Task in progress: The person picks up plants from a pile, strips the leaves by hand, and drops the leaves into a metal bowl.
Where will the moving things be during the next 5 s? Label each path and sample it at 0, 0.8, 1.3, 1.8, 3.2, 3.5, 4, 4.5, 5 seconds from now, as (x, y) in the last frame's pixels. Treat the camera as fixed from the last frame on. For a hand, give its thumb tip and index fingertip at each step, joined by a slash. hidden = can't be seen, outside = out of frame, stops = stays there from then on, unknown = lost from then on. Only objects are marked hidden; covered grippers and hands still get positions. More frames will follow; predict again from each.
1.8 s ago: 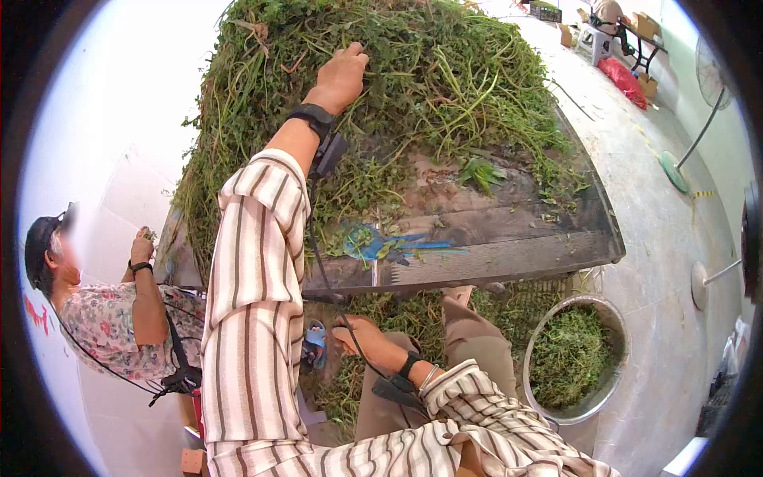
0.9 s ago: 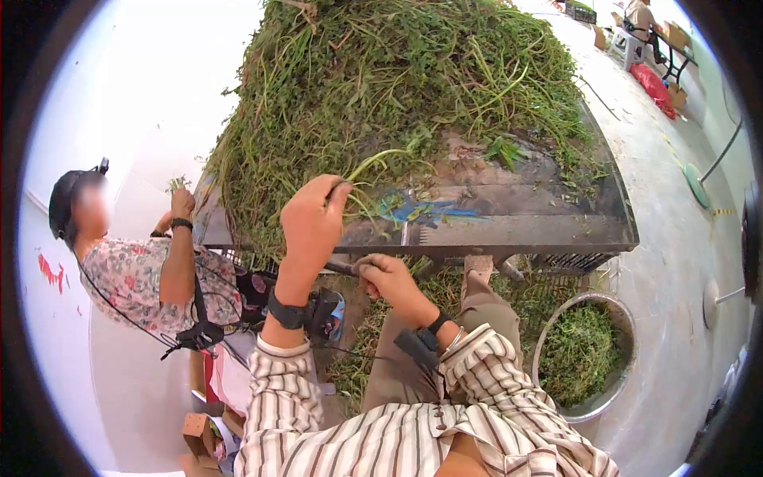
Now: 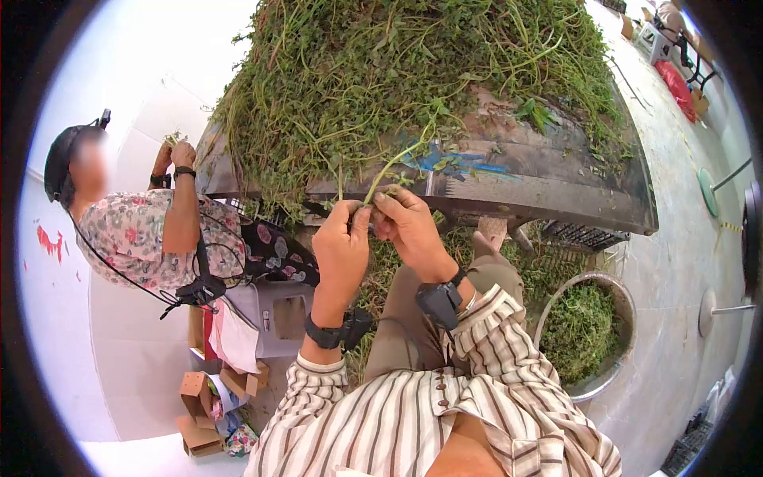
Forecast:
curved green plant stem: (381, 174) (348, 205) (336, 206) (335, 219) (346, 239) (280, 236) (291, 225) (347, 242) (597, 306)
left hand: (367, 210)/(360, 208) (331, 244)/(329, 243) (318, 253)/(314, 251) (304, 272)/(300, 269) (302, 281)/(299, 277) (264, 284)/(267, 283) (279, 270)/(279, 265) (318, 283)/(306, 261) (331, 284)/(324, 262)
right hand: (381, 196)/(377, 200) (355, 213)/(340, 211) (385, 188)/(376, 189) (384, 192)/(381, 193) (393, 186)/(393, 191) (431, 122)/(415, 118) (386, 169)/(381, 162) (353, 221)/(344, 227) (649, 317)/(645, 304)

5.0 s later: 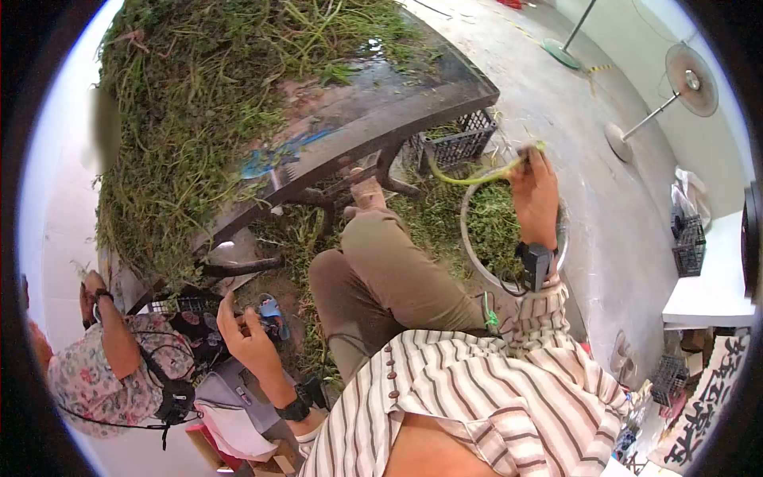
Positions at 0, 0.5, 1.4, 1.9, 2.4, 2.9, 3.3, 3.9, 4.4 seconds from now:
curved green plant stem: (477, 180) (507, 241) hidden hidden hidden hidden hidden hidden hidden
branched leafy plant stems: hidden hidden hidden hidden (103, 132) (103, 132) (115, 108) (127, 100) (170, 152)
left hand: (245, 311)/(229, 295) (252, 308)/(243, 293) (203, 292)/(194, 274) (140, 229)/(124, 206) (124, 159)/(101, 167) (142, 136)/(110, 141) (133, 135)/(125, 136) (150, 147)/(143, 151) (191, 212)/(187, 207)
right hand: (533, 155)/(521, 148) (512, 223)/(513, 231) (294, 168)/(286, 185) (243, 227)/(244, 240) (249, 224)/(245, 235) (247, 233)/(243, 241) (243, 235)/(239, 244) (237, 227)/(234, 238) (235, 230)/(231, 241)

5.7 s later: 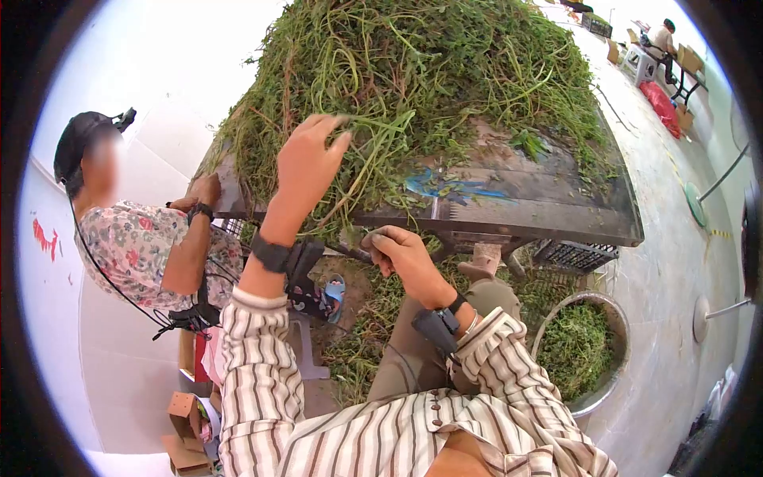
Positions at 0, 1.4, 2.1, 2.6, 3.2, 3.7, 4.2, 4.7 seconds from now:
branched leafy plant stems: (376, 155) (376, 155) (376, 155) (340, 215) (342, 226) (340, 238) (326, 246) (284, 266)
left hand: (346, 137)/(339, 120) (194, 321)/(203, 313) (354, 257)/(360, 250) (348, 250)/(352, 253) (363, 268)/(371, 270) (331, 264)/(341, 258) (331, 260)/(340, 256) (284, 266)/(295, 274)
right hand: (376, 238)/(371, 247) (375, 240)/(365, 248) (380, 238)/(370, 244) (380, 237)/(370, 243) (362, 253)/(358, 255) (363, 262)/(359, 272) (345, 288)/(341, 289) (340, 296)/(348, 310)

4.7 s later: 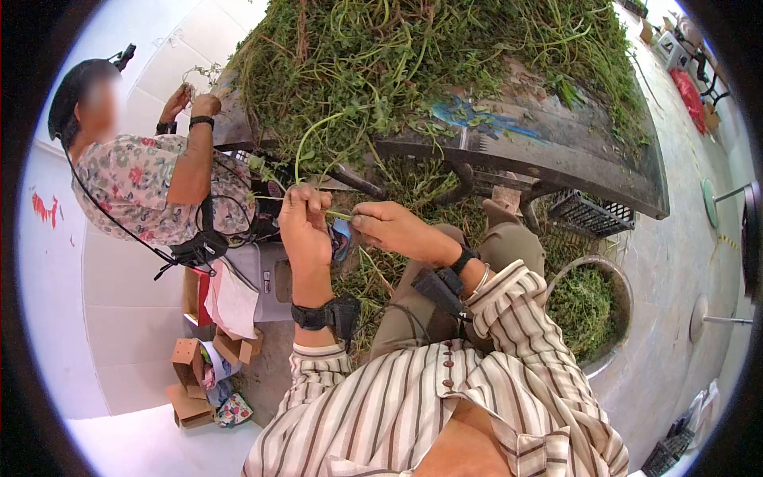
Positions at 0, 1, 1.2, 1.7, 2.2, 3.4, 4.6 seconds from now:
branched leafy plant stems: (298, 173) (374, 164) (380, 157) (368, 163) (379, 173) (377, 172) (356, 137)
left hand: (294, 186)/(307, 196) (371, 217)/(376, 224) (364, 210)/(373, 220) (348, 209)/(359, 223) (355, 215)/(363, 231) (357, 226)/(358, 225) (277, 232)/(291, 233)
right hand: (356, 221)/(364, 237) (368, 194)/(364, 194) (366, 201)/(364, 200) (369, 197)/(362, 202) (367, 205)/(372, 204) (370, 192)/(383, 191) (392, 175)/(404, 182)

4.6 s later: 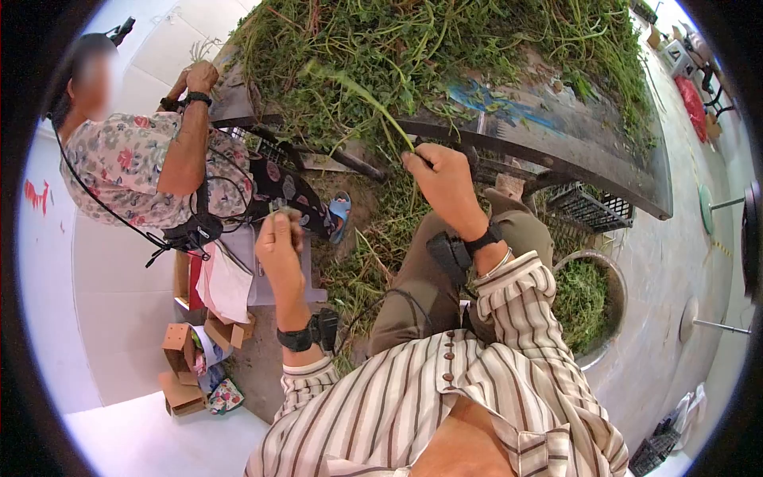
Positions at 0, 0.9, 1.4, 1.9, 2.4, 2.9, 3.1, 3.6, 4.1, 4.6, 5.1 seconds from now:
branched leafy plant stems: (384, 113) (350, 149) (363, 197) (316, 186) (357, 163) (399, 137) (384, 146) (365, 167) (357, 176) (364, 180) (357, 183)
left hand: (281, 214)/(296, 215) (345, 173)/(359, 172) (348, 217)/(351, 218) (307, 181)/(325, 177) (330, 164)/(332, 150) (352, 182)/(350, 180) (351, 214)/(350, 214) (367, 214)/(365, 210) (348, 188)/(349, 191) (290, 186)/(289, 191) (345, 184)/(350, 188)
right hand: (409, 157)/(420, 165) (385, 177)/(382, 159) (380, 190)/(376, 181) (374, 182)/(368, 162) (366, 201)/(365, 208) (400, 158)/(393, 168) (389, 167)/(385, 179) (373, 188)/(368, 197) (369, 194)/(367, 208) (375, 200)/(381, 213) (368, 206)/(372, 217)

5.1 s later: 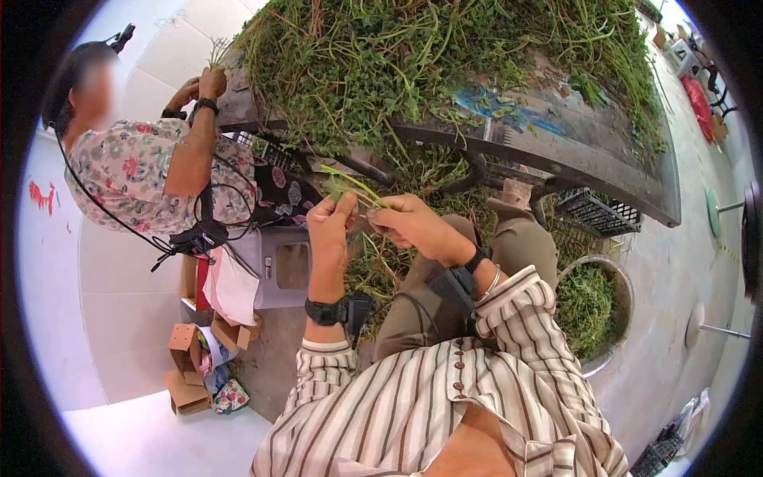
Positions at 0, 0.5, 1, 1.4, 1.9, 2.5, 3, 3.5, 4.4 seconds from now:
branched leafy plant stems: (361, 193) (382, 182) (401, 165) (410, 160) (414, 156) (409, 160) (393, 172) (395, 167) (404, 165)
long thin plant stem: hidden hidden (332, 101) (296, 140) (284, 161) (261, 211) (257, 214) (262, 262) (330, 135)
left hand: (349, 194)/(354, 197) (314, 158)/(311, 161) (330, 117)/(329, 127) (285, 168)/(296, 174) (269, 196)/(286, 199) (233, 255)/(242, 258) (229, 246)/(244, 245) (235, 287)/(240, 290) (336, 148)/(343, 153)
right hand: (372, 217)/(376, 228) (379, 199)/(383, 217) (390, 180)/(389, 201) (400, 172)/(396, 193) (405, 168)/(401, 188) (400, 172)/(402, 189) (379, 189)/(389, 190) (382, 188)/(396, 192) (390, 183)/(399, 188)

